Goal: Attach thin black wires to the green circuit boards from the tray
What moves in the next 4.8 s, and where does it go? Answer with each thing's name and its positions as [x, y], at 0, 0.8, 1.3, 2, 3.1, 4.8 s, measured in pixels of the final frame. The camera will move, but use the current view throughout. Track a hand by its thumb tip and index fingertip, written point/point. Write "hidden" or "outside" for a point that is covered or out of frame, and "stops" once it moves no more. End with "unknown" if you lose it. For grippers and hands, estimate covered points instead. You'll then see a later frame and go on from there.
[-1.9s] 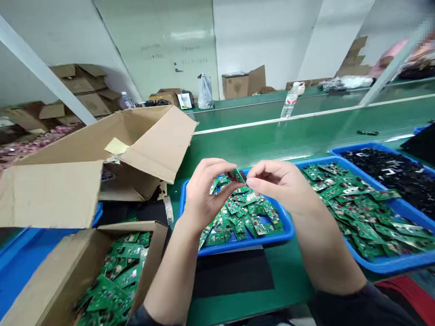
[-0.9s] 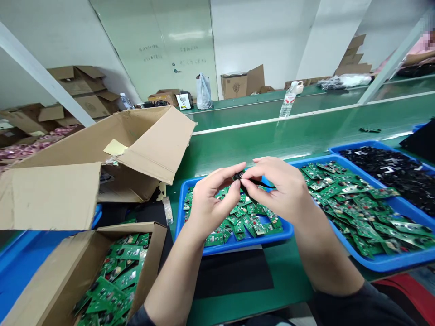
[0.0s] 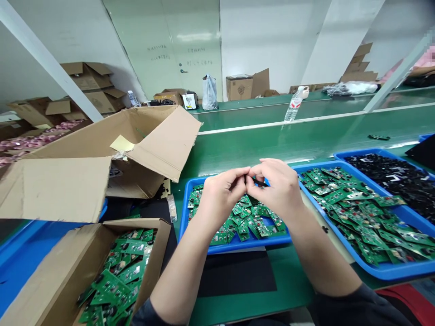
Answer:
green circuit board: hidden [242, 186] [229, 170] [219, 169] [234, 165] hidden
thin black strip: [260, 182] [272, 165] [253, 170] [242, 175] [257, 163] hidden
left hand: [245, 180]/[253, 172] [234, 177]/[245, 169] [217, 164]/[220, 152] [216, 160]/[208, 151] [224, 160]/[215, 158] [213, 186]/[207, 184]
right hand: [251, 175]/[251, 184] [266, 162]/[266, 168] [247, 185]/[248, 165] [235, 189]/[239, 169] [252, 176]/[255, 159] unknown

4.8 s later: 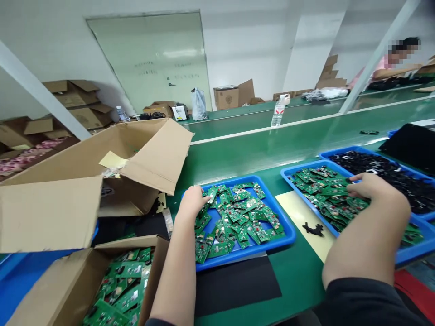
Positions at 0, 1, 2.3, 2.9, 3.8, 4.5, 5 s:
green circuit board: [211, 195] [229, 176] [207, 179] [207, 180] [215, 182] [224, 195] [225, 194]
thin black strip: hidden [241, 166] [231, 183] [230, 184] [240, 194] [246, 184] [244, 185]
left hand: [210, 196]/[204, 195] [224, 181]/[216, 185] [228, 179]/[224, 175] [228, 179]/[224, 184] [234, 182]/[230, 191] [232, 180]/[245, 188] [230, 182]/[242, 175]

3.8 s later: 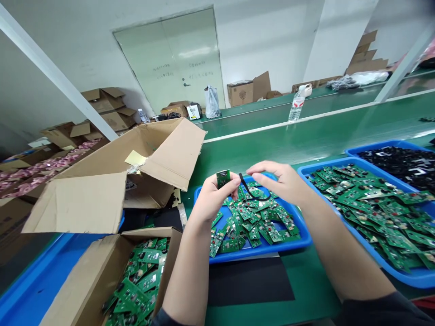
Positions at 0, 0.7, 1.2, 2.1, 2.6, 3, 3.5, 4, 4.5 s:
green circuit board: [224, 179] [232, 192] [233, 191] [244, 193] [244, 193] [246, 192] [246, 195] [239, 186] [248, 184]
thin black strip: [249, 192] [256, 182] [253, 183] [268, 191] [268, 190] [270, 182] [262, 176] [253, 170] [258, 165]
left hand: [242, 180]/[238, 188] [241, 177]/[254, 185] [239, 179]/[252, 172] [247, 187]/[262, 182] [250, 182]/[263, 181] [251, 180]/[263, 177] [255, 187]/[251, 210] [242, 177]/[252, 191] [253, 191]/[253, 174]
right hand: [254, 174]/[249, 176] [263, 187]/[270, 199] [259, 189]/[263, 202] [255, 187]/[262, 200] [255, 187]/[262, 199] [262, 180]/[266, 191] [258, 176]/[255, 186] [272, 167]/[271, 146] [258, 180]/[257, 184]

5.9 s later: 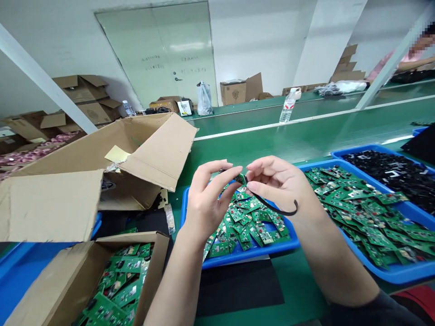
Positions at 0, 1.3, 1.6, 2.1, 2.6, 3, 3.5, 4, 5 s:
green circuit board: [242, 179] [238, 178] [238, 179] [240, 181] [240, 176] [242, 181] [249, 187] [249, 189] [244, 202]
thin black strip: [276, 210] [278, 200] [279, 202] [267, 202] [256, 202] hidden hidden hidden hidden
left hand: [237, 182]/[242, 171] [241, 187]/[242, 170] [243, 189]/[240, 170] [246, 193]/[243, 176] [241, 186]/[239, 169] [246, 187]/[244, 168] [251, 189]/[253, 171] [247, 186]/[252, 170] [248, 196]/[255, 190]
right hand: [245, 187]/[249, 172] [251, 183]/[249, 167] [250, 184]/[247, 168] [246, 183]/[247, 167] [249, 179]/[247, 172] [249, 179]/[247, 186] [253, 177]/[255, 185] [254, 172]/[252, 178] [260, 175]/[252, 184]

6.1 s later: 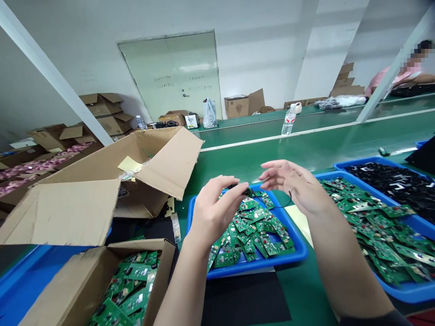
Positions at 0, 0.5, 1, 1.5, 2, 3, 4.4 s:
green circuit board: [246, 191] [250, 191] [250, 193] [253, 196] [253, 196] [253, 193] hidden
thin black strip: [285, 203] [281, 212] [280, 212] [278, 221] [280, 222] [273, 208] hidden
left hand: [243, 196]/[248, 187] [243, 197]/[250, 186] [248, 202]/[254, 185] [250, 204]/[256, 188] [251, 204]/[256, 190] [254, 202]/[254, 186] [253, 201]/[262, 187]
right hand: [278, 166]/[262, 171] [255, 197]/[246, 182] [256, 198]/[244, 183] [255, 196]/[243, 184] [254, 195]/[244, 183] [256, 197]/[255, 191] [257, 200]/[263, 209]

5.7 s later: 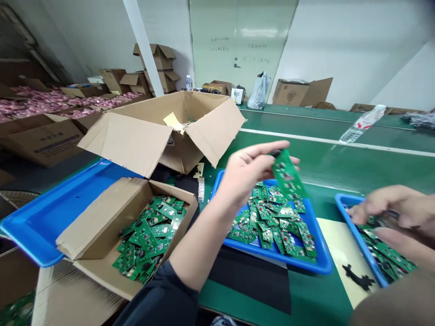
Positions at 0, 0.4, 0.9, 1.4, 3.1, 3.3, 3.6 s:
green circuit board: [288, 176] [273, 161] [295, 173] [307, 175] hidden hidden hidden
thin black strip: [390, 216] [430, 199] [332, 188] [353, 182] hidden hidden hidden
left hand: [278, 160]/[293, 146] [269, 146]/[269, 134] [291, 154]/[290, 141] [298, 160]/[297, 147] [281, 155]/[281, 147] [280, 156]/[279, 148] [281, 157]/[277, 148]
right hand: [372, 227]/[401, 231] [380, 202]/[430, 207] [311, 199]/[341, 184] [327, 189]/[358, 179] outside/[434, 210] [404, 198]/[413, 198] [285, 198]/[285, 187]

